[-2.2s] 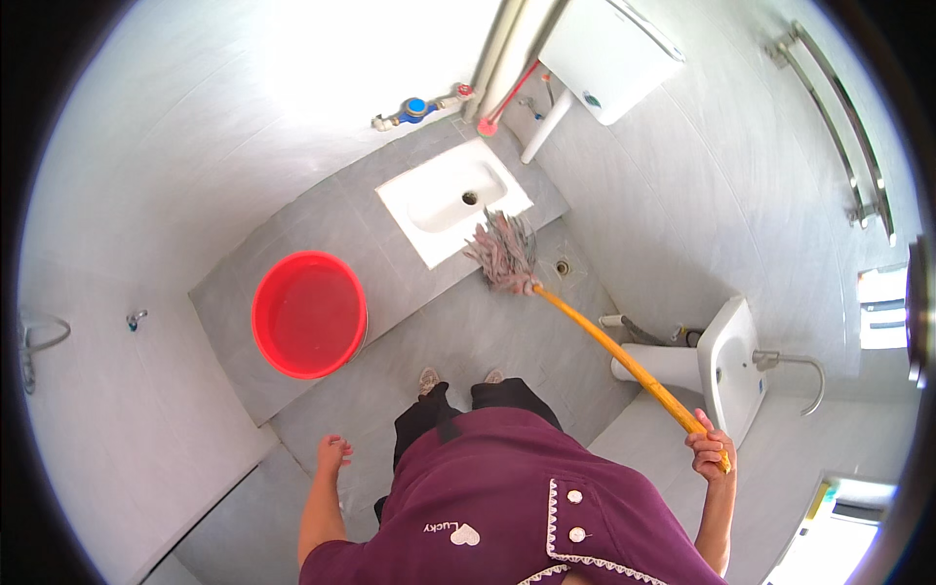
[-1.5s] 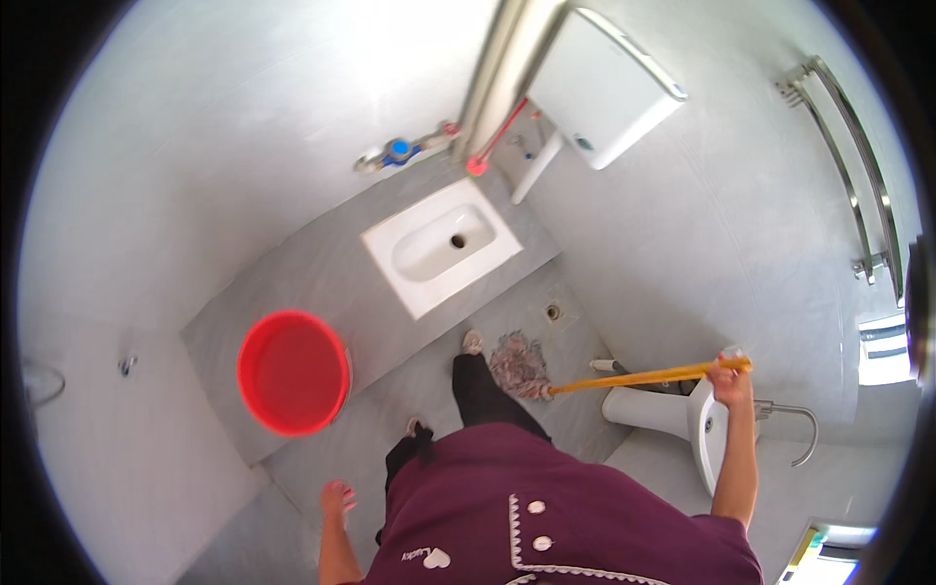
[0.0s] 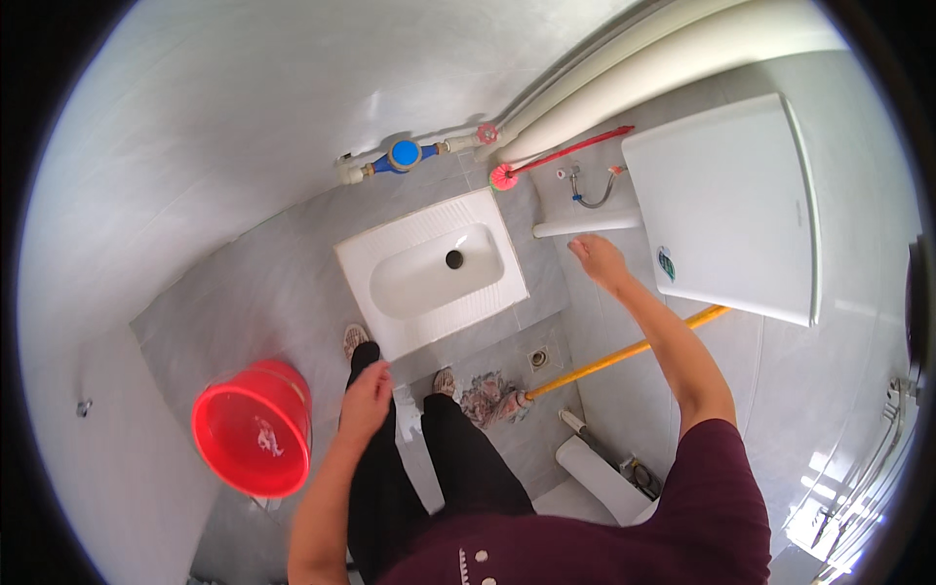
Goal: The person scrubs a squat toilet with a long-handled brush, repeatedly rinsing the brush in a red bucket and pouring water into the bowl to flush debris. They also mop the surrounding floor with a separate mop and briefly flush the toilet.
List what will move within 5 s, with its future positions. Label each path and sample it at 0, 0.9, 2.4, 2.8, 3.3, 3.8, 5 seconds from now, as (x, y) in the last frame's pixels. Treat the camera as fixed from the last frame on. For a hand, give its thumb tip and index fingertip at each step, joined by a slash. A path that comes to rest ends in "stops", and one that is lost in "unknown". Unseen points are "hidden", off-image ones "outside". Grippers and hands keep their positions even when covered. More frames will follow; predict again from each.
red long-handled toilet brush: (563, 152) (558, 159) (317, 239) (335, 222) (255, 246) (236, 257) (382, 258)
left hand: (389, 382)/(386, 365) (468, 371)/(466, 358) (442, 339)/(434, 327) (420, 323)/(410, 310) (404, 315)/(392, 302) (396, 307)/(387, 296) (460, 381)/(459, 374)
right hand: (574, 247)/(580, 249) (584, 152)/(581, 147) (328, 248)/(341, 249) (337, 235)/(335, 223) (258, 249)/(263, 246) (237, 259)/(245, 256) (376, 230)/(369, 236)

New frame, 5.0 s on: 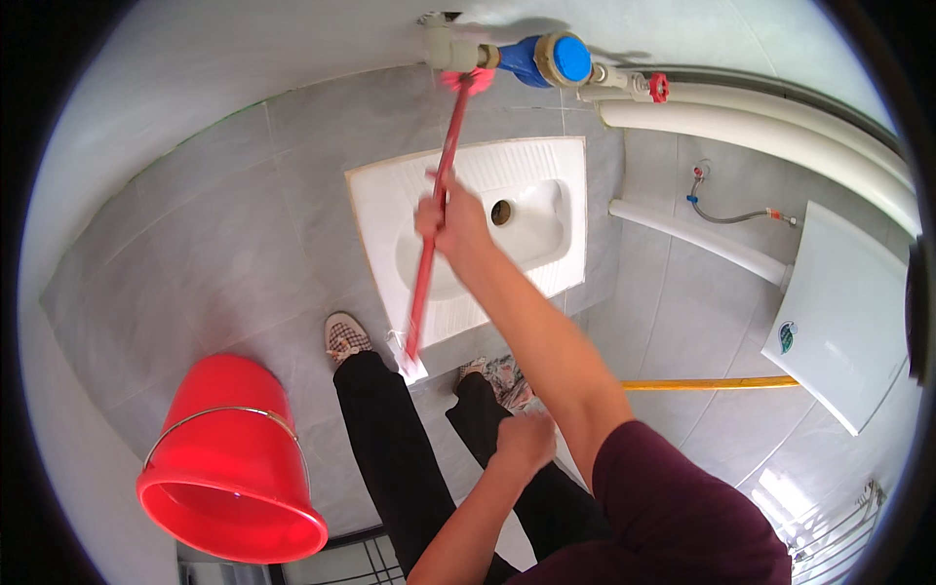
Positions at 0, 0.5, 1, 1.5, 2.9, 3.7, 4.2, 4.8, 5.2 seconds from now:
red long-handled toilet brush: (436, 212) (421, 147) (457, 184) (541, 278) (580, 243) (588, 255) (587, 268) (580, 278) (545, 274)
left hand: (552, 429)/(545, 414) (565, 438)/(560, 419) (559, 436)/(555, 417) (554, 451)/(549, 430) (556, 449)/(553, 429) (555, 444)/(552, 423) stops
right hand: (447, 167)/(431, 173) (441, 116)/(433, 129) (474, 154)/(465, 160) (544, 283)/(533, 281) (580, 252)/(577, 249) (590, 266)/(590, 263) (588, 270)/(585, 269) (586, 285)/(582, 271) (550, 275)/(549, 251)

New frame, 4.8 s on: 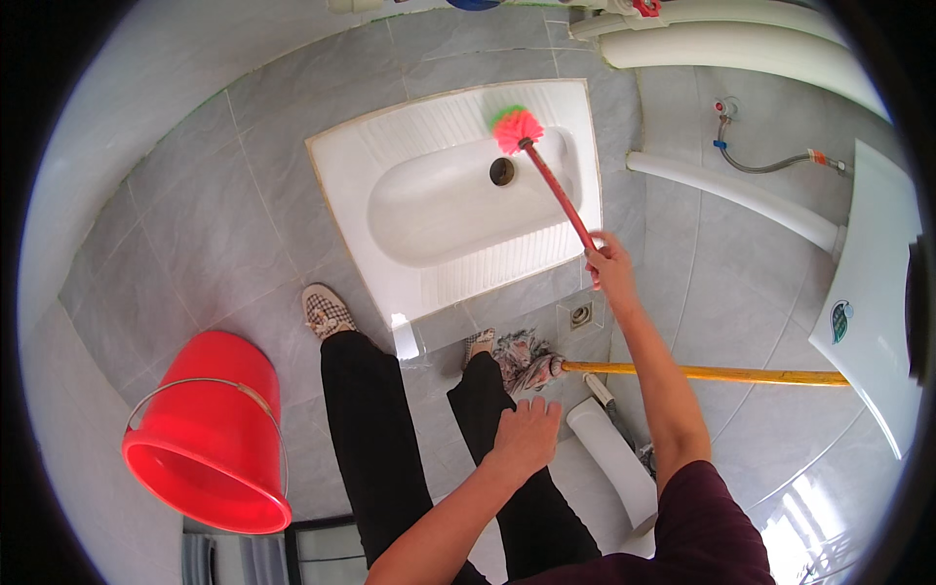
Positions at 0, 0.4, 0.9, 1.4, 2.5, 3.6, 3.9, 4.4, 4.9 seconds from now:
red long-handled toilet brush: (585, 238) (541, 235) (577, 213) (561, 232) (457, 212) (452, 252) (516, 214) (566, 265) (486, 309)
right hand: (592, 246)/(588, 230) (546, 235)/(544, 207) (580, 198)/(575, 184) (561, 225)/(558, 213) (463, 226)/(456, 193) (473, 275)/(458, 239) (503, 215)/(505, 183) (567, 269)/(569, 245) (488, 305)/(481, 277)

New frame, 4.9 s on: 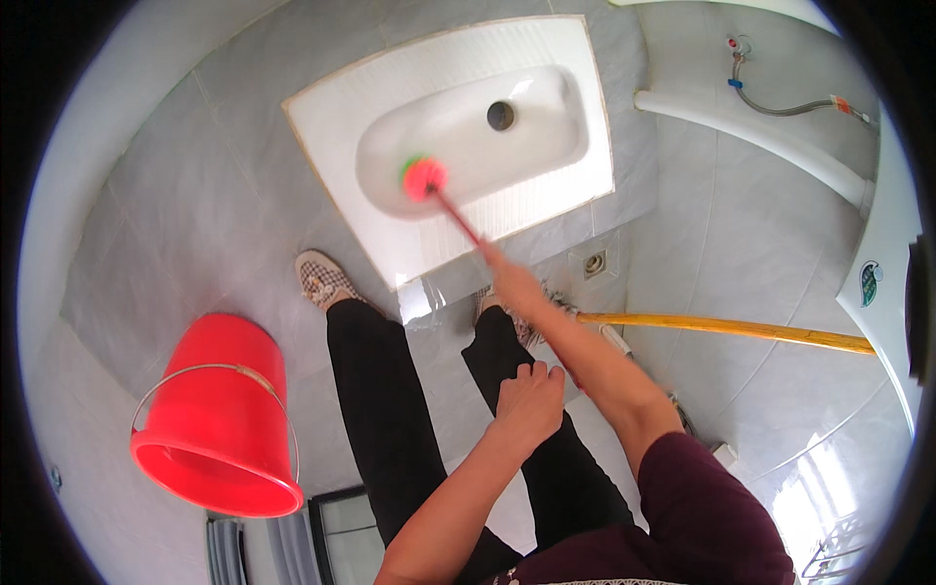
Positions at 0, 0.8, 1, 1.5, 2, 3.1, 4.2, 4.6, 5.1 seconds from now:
red long-handled toilet brush: (494, 260) (496, 272) (508, 197) (619, 158) (655, 171) (662, 175) (660, 186) (668, 193) (664, 235)
right hand: (496, 255)/(486, 226) (490, 277)/(483, 243) (516, 211)/(504, 186) (632, 176)/(616, 147) (665, 186)/(646, 160) (669, 183)/(656, 162) (656, 193)/(659, 165) (664, 205)/(667, 173) (666, 245)/(664, 215)

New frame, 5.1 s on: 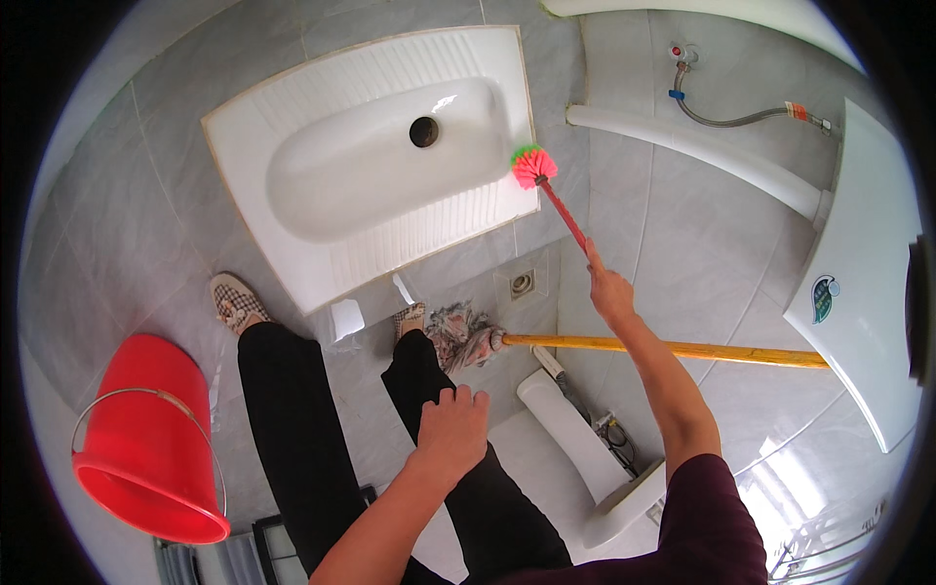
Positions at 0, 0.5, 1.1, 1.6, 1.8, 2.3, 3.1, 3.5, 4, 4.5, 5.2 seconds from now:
red long-handled toilet brush: (591, 254) (600, 209) (492, 245) (439, 246) (566, 202) (576, 172) (524, 185) (536, 191) (506, 186) (448, 263) (403, 311)
left hand: (481, 432)/(474, 406) (487, 434)/(483, 409) (481, 429)/(475, 404) (477, 424)/(475, 402) (479, 428)/(476, 408) (477, 427)/(474, 406) (478, 434)/(472, 408) (474, 434)/(467, 409) (473, 432)/(468, 405) (429, 389)/(427, 370) (345, 439)/(331, 425)
right hand: (593, 265)/(591, 234) (599, 228)/(595, 193) (493, 254)/(477, 228) (458, 257)/(427, 228) (572, 215)/(557, 185) (579, 179)/(567, 160) (519, 189)/(519, 171) (538, 200)/(536, 184) (508, 193)/(507, 187) (452, 270)/(455, 265) (397, 319)/(404, 316)

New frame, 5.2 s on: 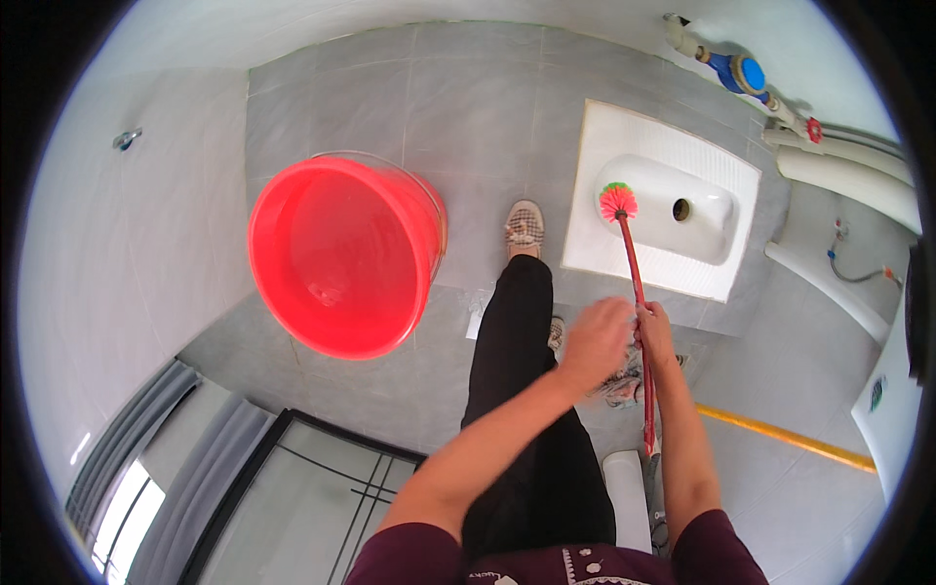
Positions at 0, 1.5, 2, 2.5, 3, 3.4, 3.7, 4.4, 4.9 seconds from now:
red long-handled toilet brush: (641, 304) (545, 327) (569, 328) (571, 350) (567, 362) (564, 363) (565, 362) (579, 380) (607, 383)
red plastic bucket: (347, 256) (407, 215) (426, 191) (439, 179) (459, 208) (443, 182) (444, 189) (408, 161) (357, 201)
left hand: (625, 327)/(628, 311) (312, 270)/(304, 256) (319, 223)/(304, 210) (334, 171)/(321, 159) (373, 187)/(345, 168) (342, 170)/(321, 153) (341, 185)/(322, 165) (280, 186)/(277, 179) (278, 260)/(277, 252)
right hand: (637, 306)/(636, 309) (534, 351)/(543, 327) (565, 326)/(566, 307) (567, 350)/(568, 334) (559, 370)/(565, 350) (561, 370)/(565, 352) (560, 369)/(563, 351) (573, 396)/(581, 379) (606, 390)/(617, 375)

